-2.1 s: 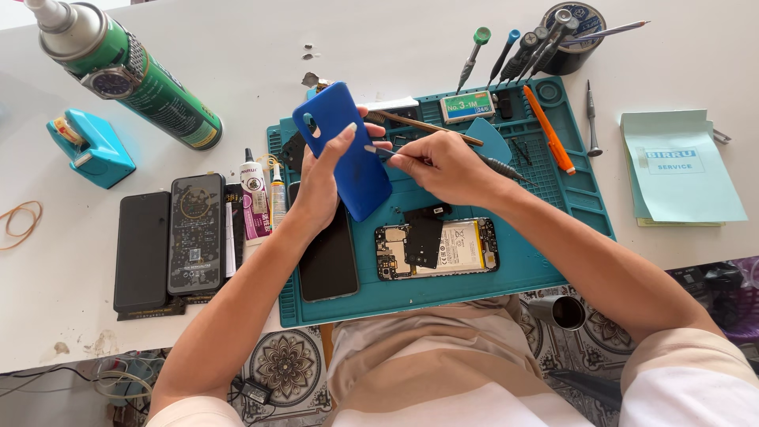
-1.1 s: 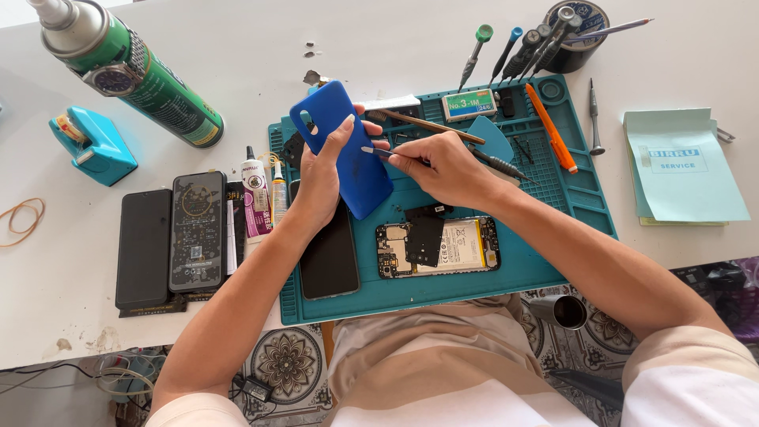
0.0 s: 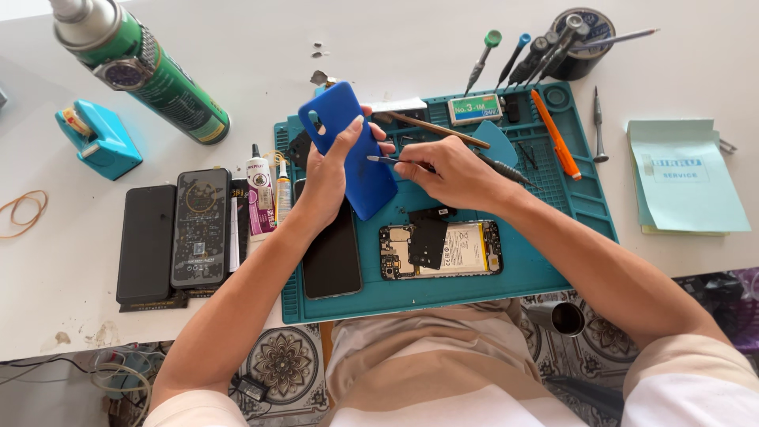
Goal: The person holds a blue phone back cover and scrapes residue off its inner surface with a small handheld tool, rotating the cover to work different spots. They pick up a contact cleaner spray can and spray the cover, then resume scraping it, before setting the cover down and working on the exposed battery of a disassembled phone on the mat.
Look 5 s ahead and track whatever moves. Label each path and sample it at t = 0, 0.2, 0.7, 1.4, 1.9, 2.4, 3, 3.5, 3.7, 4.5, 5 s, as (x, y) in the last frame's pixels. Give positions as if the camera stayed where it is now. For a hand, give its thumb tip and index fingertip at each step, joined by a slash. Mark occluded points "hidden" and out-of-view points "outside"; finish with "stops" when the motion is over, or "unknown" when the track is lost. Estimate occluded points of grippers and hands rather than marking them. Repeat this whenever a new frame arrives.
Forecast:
blue phone back cover: (347, 149) (357, 147) (375, 136) (392, 126) (395, 124) (398, 122) (393, 127) (394, 129) (395, 130) (412, 142) (420, 141)
small dark-handled scraper blade tool: (397, 163) (404, 149) (418, 138) (431, 133) (434, 135) (440, 126) (432, 137) (435, 136) (434, 138) (443, 149) (449, 149)
left hand: (355, 123)/(367, 111) (365, 119)/(376, 107) (384, 111)/(393, 100) (401, 102)/(410, 93) (405, 101)/(415, 92) (407, 97)/(418, 88) (403, 101)/(412, 93) (404, 105)/(413, 96) (405, 105)/(415, 95) (389, 111)/(432, 104) (376, 116)/(439, 107)
right hand: (397, 170)/(405, 176) (402, 155)/(413, 164) (417, 142)/(426, 152) (431, 139)/(443, 146) (436, 141)/(444, 148) (439, 132)/(446, 139) (433, 145)/(442, 147) (434, 141)/(441, 147) (434, 142)/(440, 149) (442, 155)/(446, 158) (450, 155)/(443, 148)

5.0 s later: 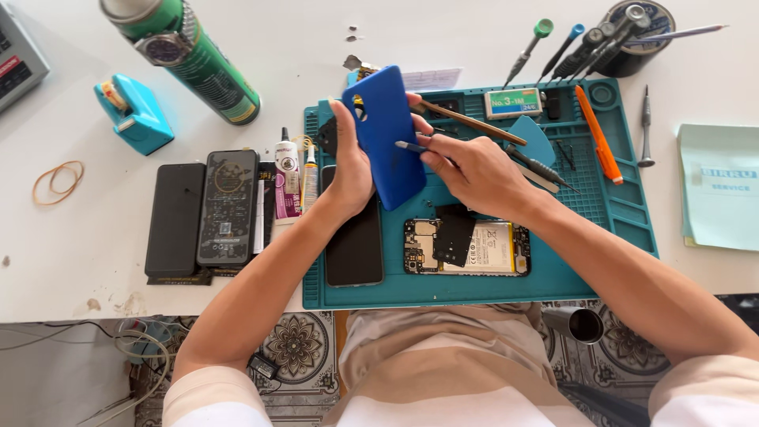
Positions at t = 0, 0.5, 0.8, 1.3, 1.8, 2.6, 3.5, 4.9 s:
blue phone back cover: (385, 136) (398, 134) (400, 135) (407, 132) (402, 129) (385, 123) (378, 126) (368, 127)
small dark-handled scraper blade tool: (423, 149) (436, 146) (438, 147) (443, 147) (438, 149) (424, 137) (416, 145) (412, 143)
left hand: (329, 98)/(414, 95) (343, 101)/(424, 97) (348, 104)/(428, 97) (354, 99)/(435, 94) (352, 98)/(430, 92) (332, 88)/(413, 86) (323, 91)/(407, 89) (311, 89)/(399, 88)
right hand: (423, 158)/(417, 147) (437, 154)/(441, 158) (437, 155)/(447, 164) (442, 153)/(456, 163) (438, 155)/(433, 144) (423, 144)/(439, 158) (415, 155)/(422, 160) (411, 151)/(422, 168)

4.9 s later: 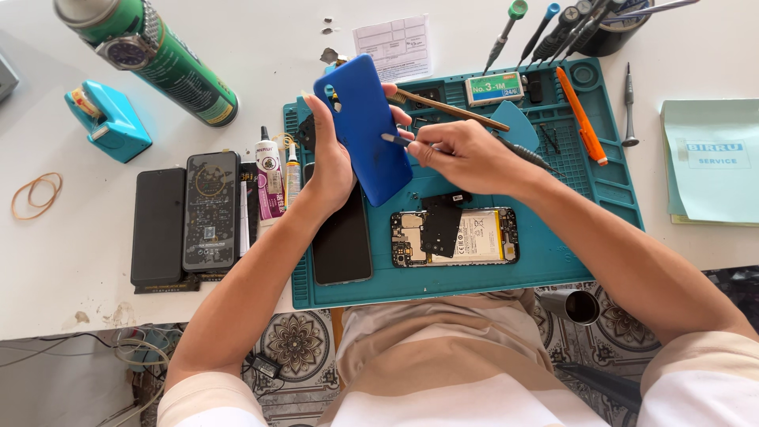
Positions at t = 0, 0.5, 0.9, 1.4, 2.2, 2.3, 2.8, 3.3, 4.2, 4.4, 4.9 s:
blue phone back cover: (364, 129) (357, 121) (386, 75) (400, 61) (397, 46) (390, 45) (376, 52) (369, 59) (367, 59) (366, 61) (362, 63)
small dark-handled scraper blade tool: (410, 142) (417, 127) (435, 107) (446, 94) (435, 86) (433, 85) (426, 80) (423, 92) (419, 92) stops
green contact cleaner spray can: (155, 57) (155, 57) (155, 57) (157, 34) (360, 245) (362, 263) (339, 252) (342, 228) (342, 225) (319, 201) (298, 191)
left hand: (303, 93)/(394, 86) (282, 83)/(380, 74) (210, 16)/outside outside (371, 272)/(290, 107) (370, 294)/(329, 140) (354, 242)/(314, 106) (357, 215)/(321, 96) (355, 214)/(321, 94) (332, 189)/(290, 72) (312, 175)/(265, 45)
right hand: (409, 151)/(422, 167) (408, 141)/(420, 159) (418, 119)/(421, 135) (428, 106)/(424, 119) (427, 96)/(429, 113) (422, 94)/(430, 115) (408, 99)/(421, 121) (402, 105)/(409, 124) (404, 108)/(413, 130) (400, 109)/(416, 132) (398, 108)/(404, 133)

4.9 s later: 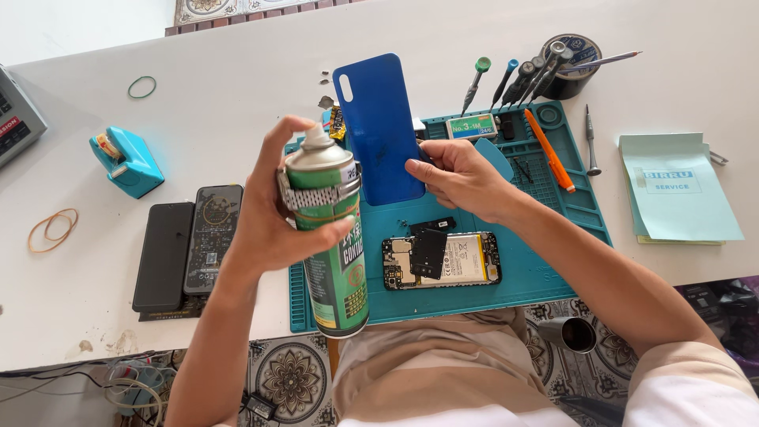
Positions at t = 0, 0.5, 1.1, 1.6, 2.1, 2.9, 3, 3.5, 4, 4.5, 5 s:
blue phone back cover: (379, 127) (383, 119) (382, 118) (382, 119) (368, 142) (351, 186) (350, 184) (358, 183) (349, 177) stops
small dark-handled scraper blade tool: (426, 145) (425, 143) hidden hidden hidden (418, 152) (415, 151) (401, 180) (388, 193) (389, 192) (398, 180)
green contact cleaner spray can: (328, 235) (200, 100) (198, 90) (208, 102) stops
left hand: (345, 224)/(311, 126) (227, 106)/(67, 57) (226, 49)/(119, 18) (200, 75)/(57, 58) (293, 143)/(313, 107) (314, 155)/(358, 140) (305, 151)/(356, 139) (294, 136)/(372, 140) (287, 137)/(363, 134) stops
right hand: (410, 162)/(416, 182) (414, 155)/(417, 173) (413, 152)/(421, 171) (414, 151)/(424, 171) (410, 168)/(416, 184) (427, 156)/(440, 184) (428, 154)/(433, 190) (412, 182)/(417, 187) (393, 196)/(399, 197) (397, 195)/(399, 193) (406, 184)/(410, 186)

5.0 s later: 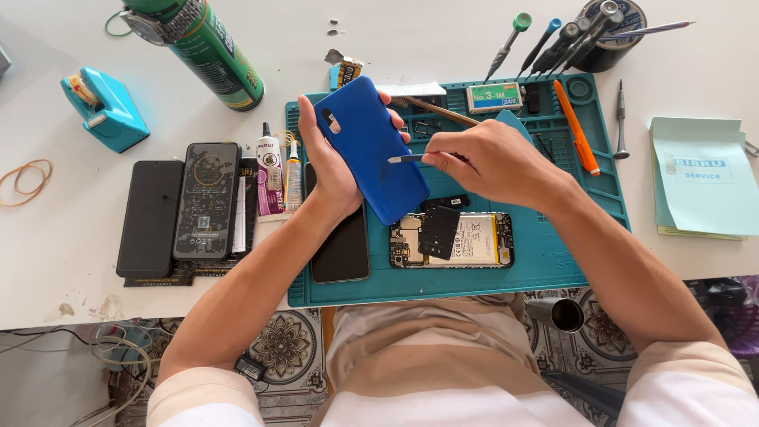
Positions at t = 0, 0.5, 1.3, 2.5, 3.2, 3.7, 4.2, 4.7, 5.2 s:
blue phone back cover: (371, 149) (372, 149) (376, 143) (363, 135) stops
small dark-handled scraper blade tool: (419, 158) (415, 167) (421, 157) (408, 153) (406, 161) (406, 156) (403, 162) (399, 171) (398, 173)
left hand: (297, 100)/(385, 104) (296, 96)/(382, 100) (313, 89)/(397, 94) (293, 93)/(383, 86) (291, 95)/(378, 91) stops
right hand: (428, 163)/(430, 165) (424, 168)/(422, 170) (423, 160)/(436, 164) (419, 160)/(427, 158) (419, 168)/(415, 161) (429, 165)/(423, 159) (420, 171)/(419, 164) (417, 176)/(415, 172) (416, 178)/(416, 174)

